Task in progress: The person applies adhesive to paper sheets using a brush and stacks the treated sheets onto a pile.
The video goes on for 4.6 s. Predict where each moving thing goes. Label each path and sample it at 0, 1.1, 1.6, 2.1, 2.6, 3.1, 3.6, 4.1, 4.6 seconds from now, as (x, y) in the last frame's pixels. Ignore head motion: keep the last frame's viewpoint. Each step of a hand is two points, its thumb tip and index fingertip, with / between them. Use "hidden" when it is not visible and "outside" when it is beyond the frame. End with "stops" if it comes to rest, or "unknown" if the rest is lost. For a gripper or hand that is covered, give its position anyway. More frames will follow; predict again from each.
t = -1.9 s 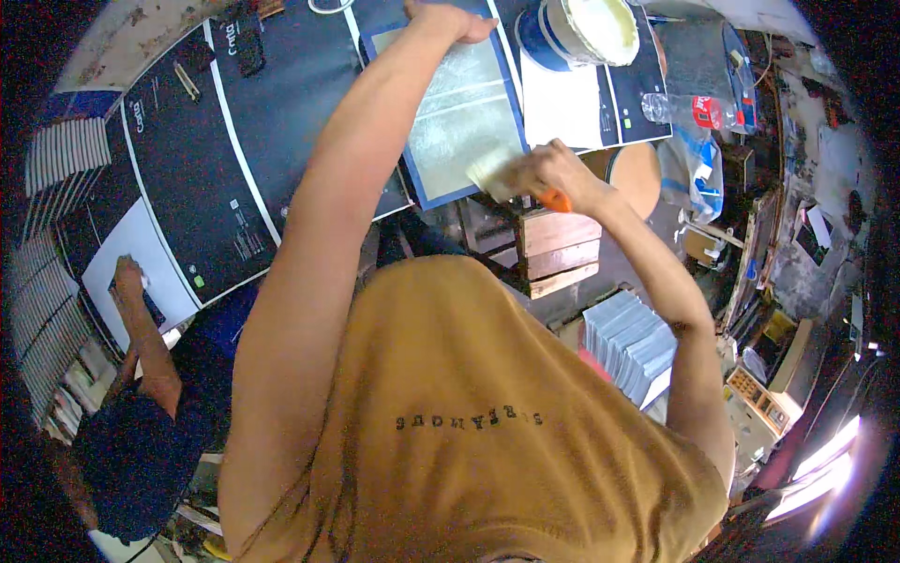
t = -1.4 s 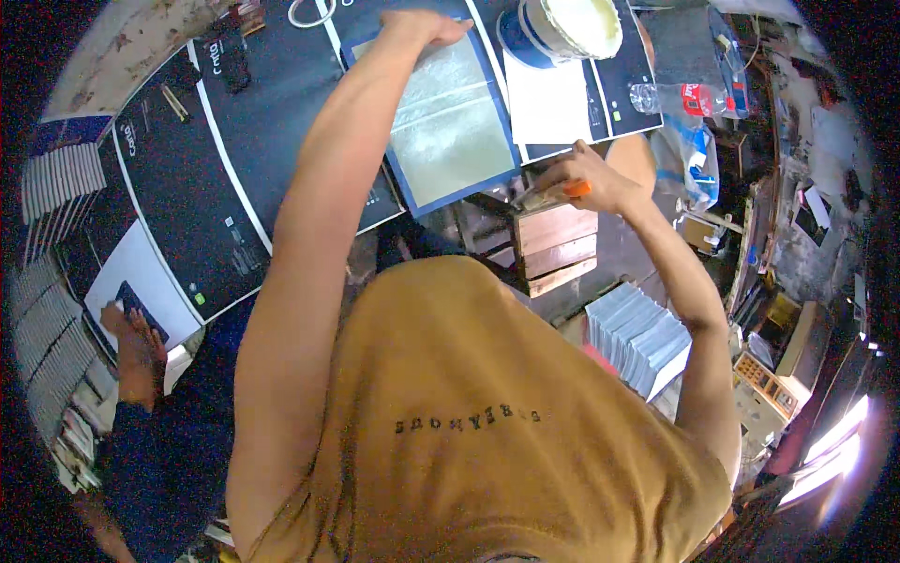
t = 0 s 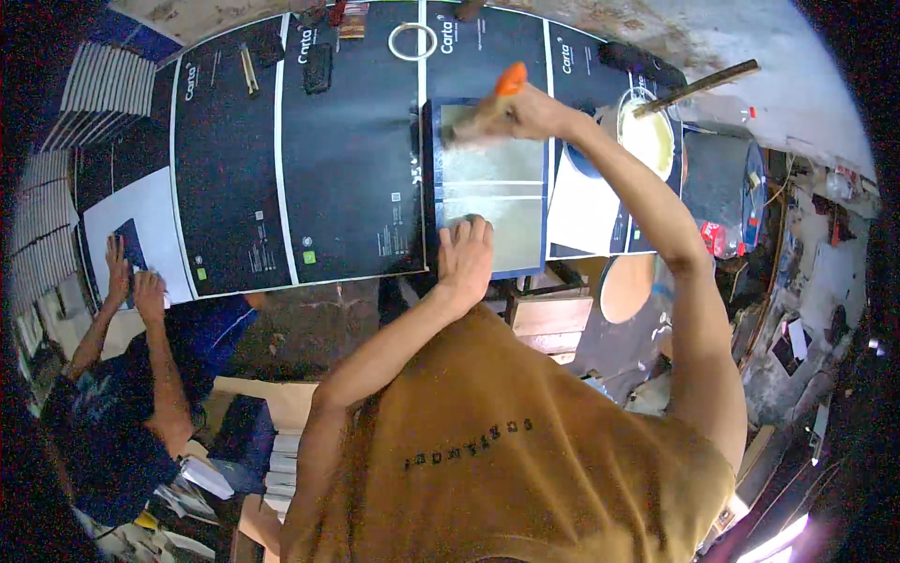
wide glue brush with orange-tipped handle: (485, 111) (486, 180) (534, 162) (538, 183) (488, 232) (492, 241) (534, 245) (608, 253) (605, 119)
left hand: (482, 252)/(482, 228) (480, 250)/(482, 225) (480, 252)/(483, 227) (478, 255)/(478, 224) (499, 124)/(476, 115) (495, 124)/(476, 116) (494, 126)/(469, 111) (442, 171)/(404, 148) (433, 170)/(411, 155)
right hand: (490, 113)/(484, 102) (494, 197)/(489, 182) (546, 180)/(546, 171) (519, 184)/(525, 181) (490, 219)/(488, 203) (488, 251)/(478, 238) (536, 256)/(527, 243) (600, 236)/(601, 236) (569, 115)/(577, 117)

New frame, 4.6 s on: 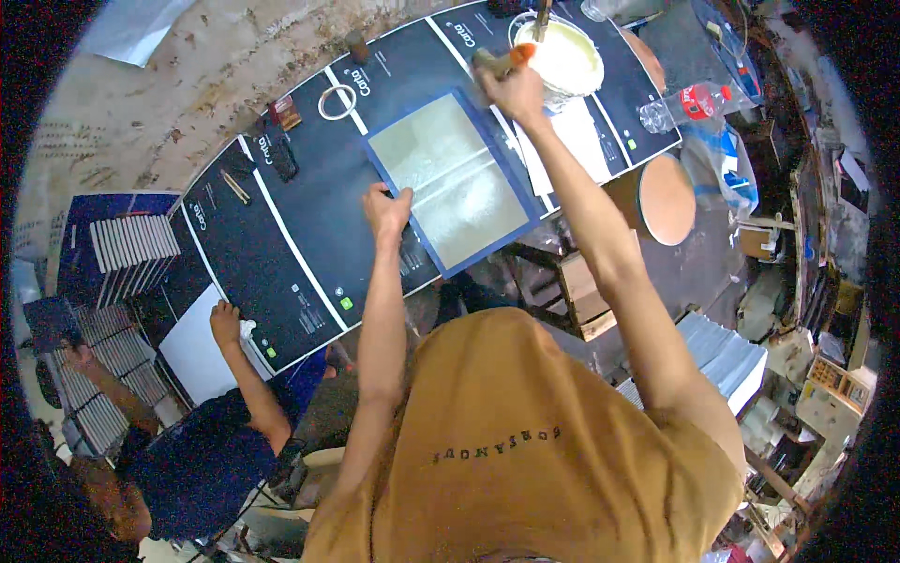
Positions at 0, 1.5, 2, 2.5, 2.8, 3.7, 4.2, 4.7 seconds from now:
wide glue brush with orange-tipped handle: (503, 62) (611, 39) (572, 29) (560, 29) (475, 85) (569, 43) (566, 47) (565, 185)
blue-edged hardback book cover: (453, 179) (218, 358) stops
left hand: (406, 189)/(386, 187) (332, 366)/(319, 372) (335, 298)/(334, 276) (376, 337)/(356, 340) (463, 251)/(424, 223) (475, 258)/(436, 216) stops
right hand: (470, 80)/(484, 76) (611, 37)/(615, 37) (564, 24)/(570, 28) (551, 30)/(561, 27) (485, 89)/(464, 68) (571, 49)/(570, 38) (558, 67)/(563, 58) (571, 176)/(565, 162)

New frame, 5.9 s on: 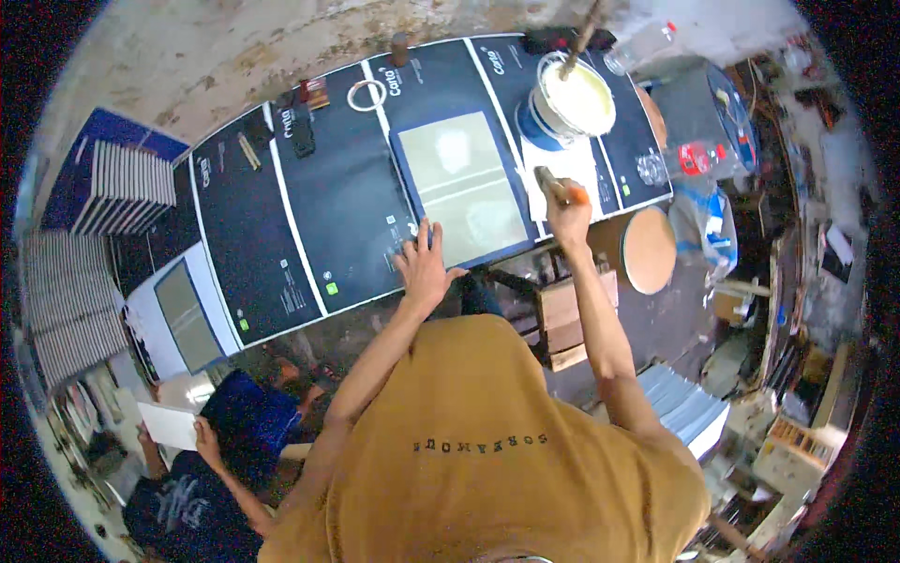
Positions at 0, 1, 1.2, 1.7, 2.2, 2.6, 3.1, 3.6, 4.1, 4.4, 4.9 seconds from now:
wide glue brush with orange-tipped handle: (557, 191) (493, 112) (523, 91) (449, 50) (391, 49) (429, 54) (379, 84) (384, 95) (394, 93) (422, 62) (490, 111)
left hand: (461, 272)/(433, 225) (461, 246)/(439, 219) (470, 228)/(457, 197) (464, 183)/(449, 167) (460, 175)/(438, 162) (449, 179)/(436, 170) (443, 176)/(424, 166) (444, 180)/(418, 167) (449, 186)/(416, 172) (467, 214)/(432, 195) (474, 267)/(436, 220)
right hand: (534, 191)/(539, 191) (482, 126)/(479, 122) (512, 94)/(504, 89) (439, 66)/(436, 54) (382, 69)/(374, 54) (429, 69)/(414, 49) (398, 102)/(381, 82) (394, 111)/(378, 91) (389, 114)/(374, 95) (428, 80)/(419, 47) (476, 117)/(477, 113)

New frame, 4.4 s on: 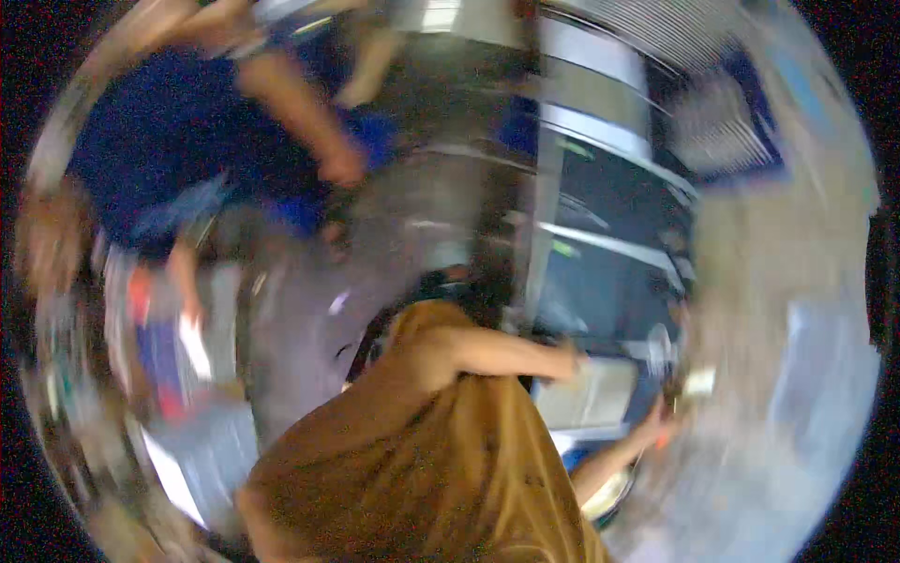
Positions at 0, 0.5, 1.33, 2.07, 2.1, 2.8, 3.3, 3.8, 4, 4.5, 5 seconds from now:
wide glue brush with orange-tipped handle: (679, 405) (628, 435) (629, 395) (640, 406) (644, 413) (598, 379) (555, 430) (517, 441) (524, 463) (584, 425) (638, 437)
left hand: (555, 384)/(578, 362) (523, 375)/(568, 360) stops
right hand: (665, 402)/(691, 409) (630, 425)/(628, 425) (627, 398)/(630, 396) (639, 403)/(641, 400) (643, 410)/(645, 407) (591, 379)/(598, 378) (564, 425)/(554, 428) (526, 434)/(512, 434) (538, 449)/(531, 451) (583, 424)/(582, 424) (632, 427)/(636, 425)

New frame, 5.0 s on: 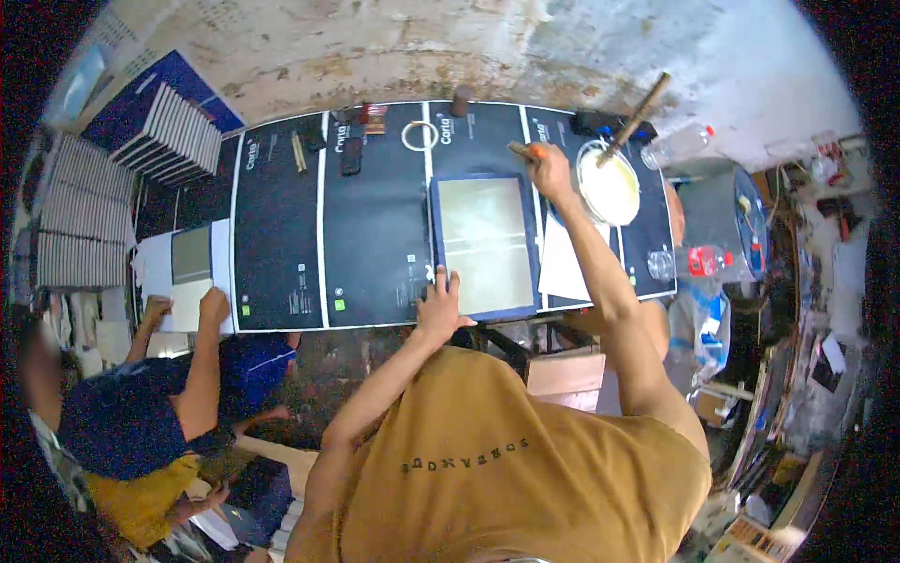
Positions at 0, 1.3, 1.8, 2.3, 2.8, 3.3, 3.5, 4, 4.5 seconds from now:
wide glue brush with orange-tipped handle: (529, 152) (440, 234) (435, 316) (464, 329) (459, 285) (465, 330) (472, 343) (446, 362) (508, 344)
left hand: (471, 324)/(449, 272) (498, 173)/(469, 186) (497, 180)/(464, 180) (498, 182)/(473, 183) (503, 183)/(473, 181) (498, 185)/(473, 179) (496, 187)/(473, 182) stops
right hand: (516, 166)/(514, 158) (440, 252)/(430, 239) (446, 310)/(433, 296) (469, 327)/(453, 312) (459, 289)/(449, 274) (469, 337)/(459, 324) (474, 337)/(463, 320) (458, 353)/(446, 341) (512, 337)/(499, 329)

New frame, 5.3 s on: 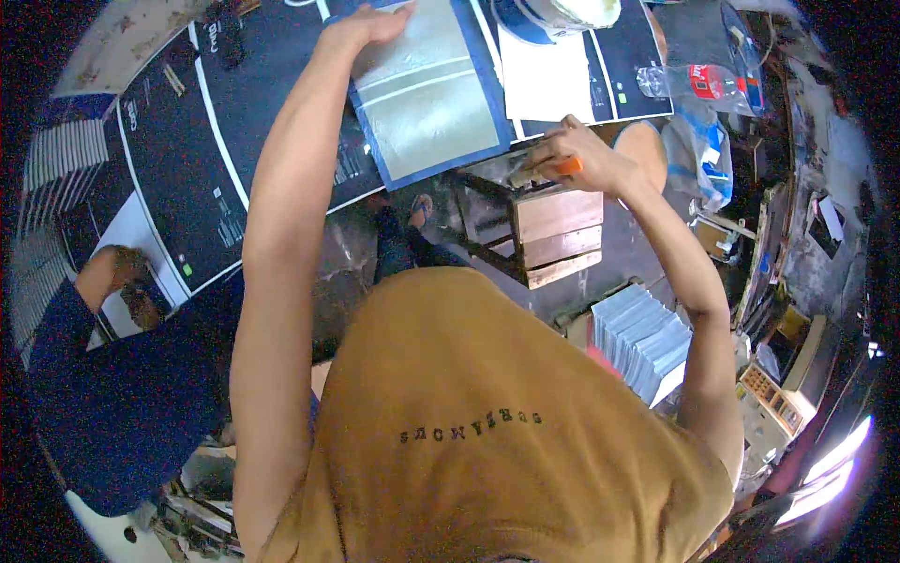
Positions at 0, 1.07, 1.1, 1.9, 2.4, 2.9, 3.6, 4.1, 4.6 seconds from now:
wide glue brush with orange-tipped handle: (546, 170) (524, 50) (541, 40) outside (355, 36) (393, 44) (411, 30) (450, 16) (528, 48)
left hand: (419, 7)/(384, 11) (430, 168)/(395, 125) stops
right hand: (549, 167)/(530, 160) (497, 38)/(506, 46) (504, 34)/(514, 41) outside (354, 52)/(353, 39) (404, 59)/(400, 46) (415, 57)/(416, 34) (442, 40)/(458, 28) (490, 42)/(499, 50)

